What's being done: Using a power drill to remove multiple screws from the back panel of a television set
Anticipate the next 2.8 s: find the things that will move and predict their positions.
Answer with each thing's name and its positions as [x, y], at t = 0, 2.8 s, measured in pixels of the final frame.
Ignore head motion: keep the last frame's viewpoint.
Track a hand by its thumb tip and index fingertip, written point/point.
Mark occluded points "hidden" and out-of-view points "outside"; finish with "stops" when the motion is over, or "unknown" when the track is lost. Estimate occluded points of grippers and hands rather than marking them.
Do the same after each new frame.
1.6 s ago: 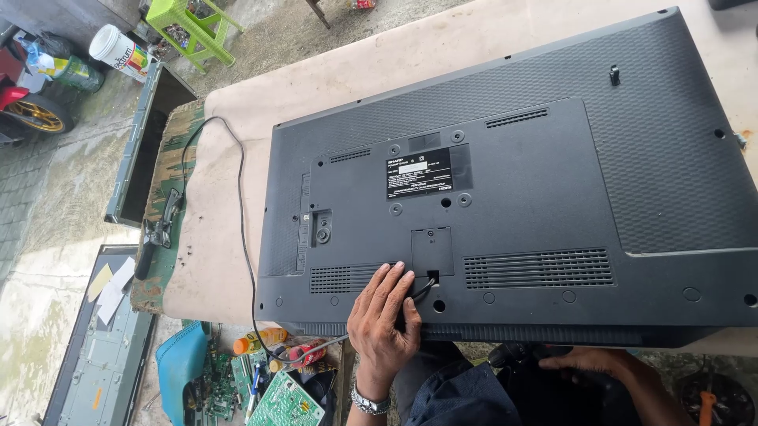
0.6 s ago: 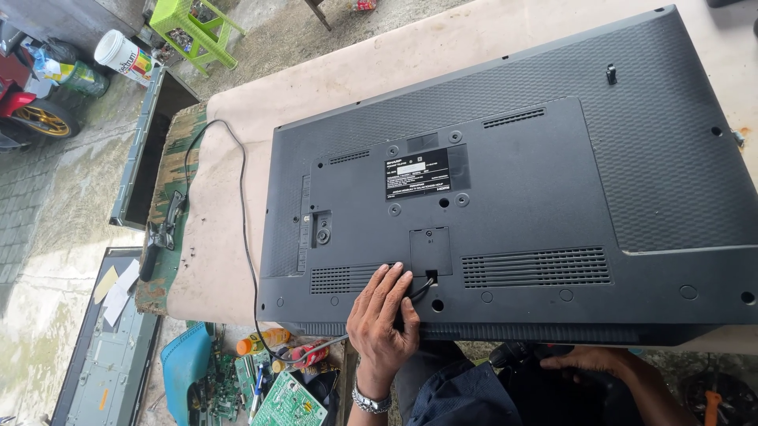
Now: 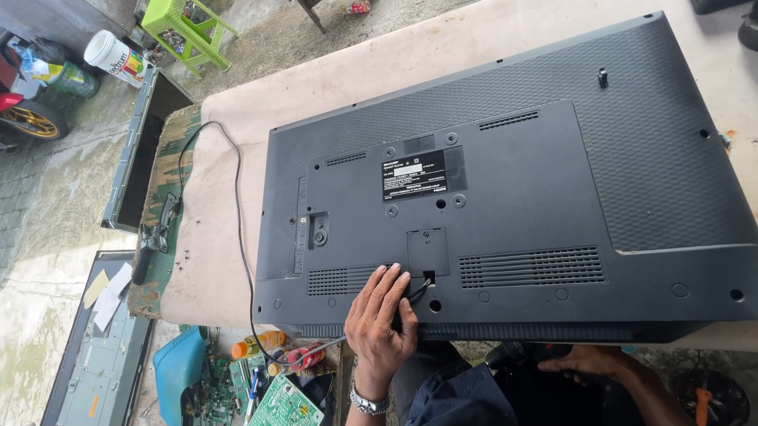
black cordless power drill: [521, 359] [408, 160]
left hand: [402, 298]/[408, 274] [424, 239]/[423, 226]
right hand: [541, 364]/[567, 381] [448, 161]/[425, 120]

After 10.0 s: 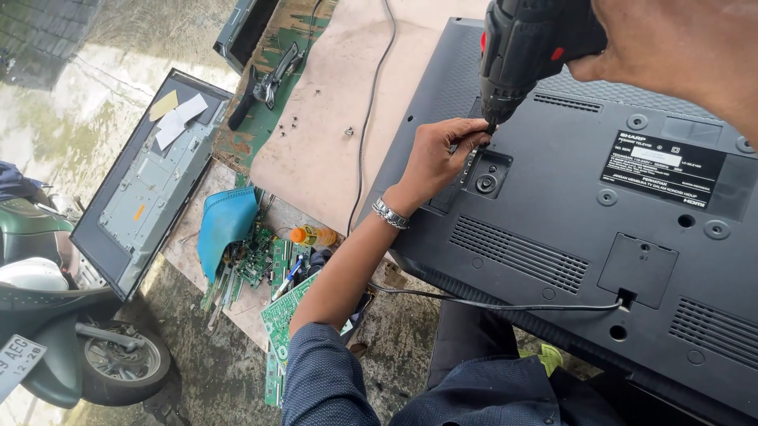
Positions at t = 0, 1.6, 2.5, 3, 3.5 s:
black cordless power drill: [533, 41] outside outside outside outside
left hand: [482, 136]/[488, 123] [524, 89]/[536, 71] [528, 92]/[540, 80] [520, 88]/[530, 81] [515, 87]/[525, 78]
right hand: [583, 72]/[611, 37] [635, 35]/outside [609, 29]/outside [604, 25]/outside [596, 20]/outside

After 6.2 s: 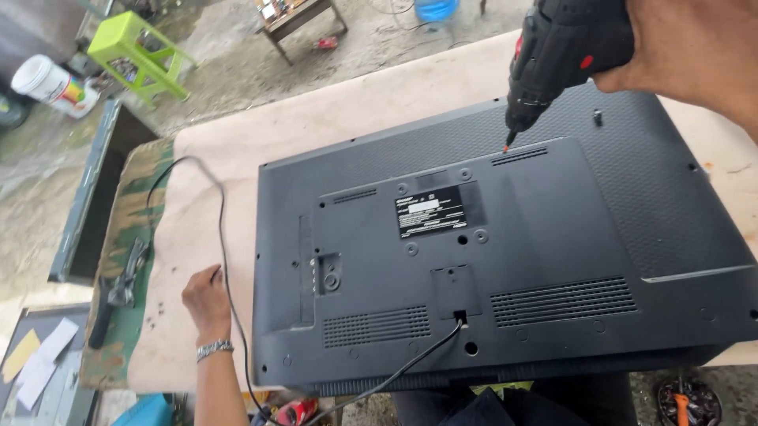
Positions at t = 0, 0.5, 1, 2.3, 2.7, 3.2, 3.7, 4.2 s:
black cordless power drill: [571, 45] [585, 10] outside outside outside outside stops
left hand: [218, 274]/[221, 265] [358, 182]/[363, 162] [520, 94]/[513, 80] [502, 84]/[506, 81] [504, 82]/[507, 70] [509, 80]/[510, 70] stops

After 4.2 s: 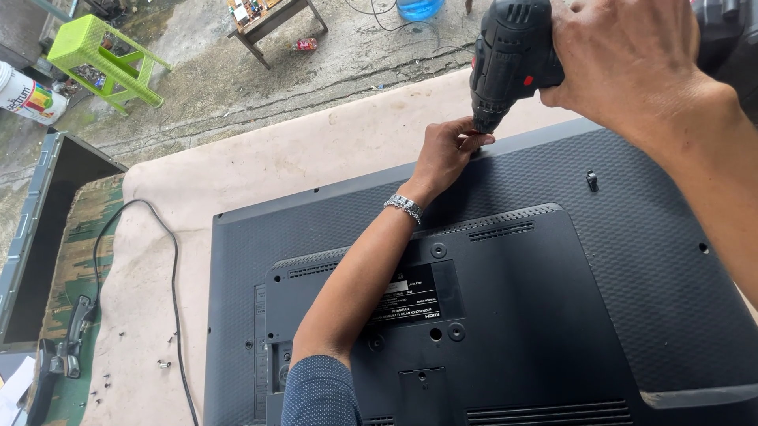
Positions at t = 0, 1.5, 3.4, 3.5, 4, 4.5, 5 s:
black cordless power drill: [523, 53] [515, 54] hidden [553, 45] [674, 18] [739, 22] [741, 20]
left hand: [493, 140]/[492, 127] [490, 139]/[492, 124] [469, 145]/[485, 122] [481, 147]/[491, 121] [559, 125]/[557, 121] [625, 108]/[639, 100] [627, 108]/[632, 112]

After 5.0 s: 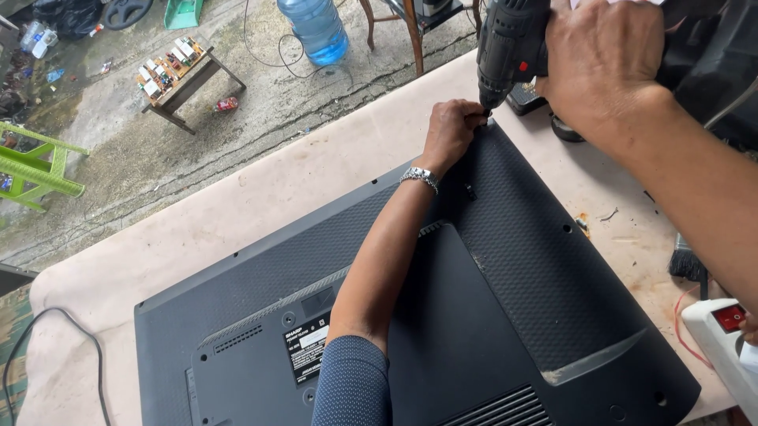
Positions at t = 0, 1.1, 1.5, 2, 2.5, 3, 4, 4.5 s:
right hand: [531, 88]/[565, 25] [538, 74]/[567, 30] [533, 82]/[571, 26] [538, 78]/[569, 11] [538, 78]/[574, 24] [537, 78]/[575, 24] [541, 81]/[584, 25] [539, 82]/[576, 25]

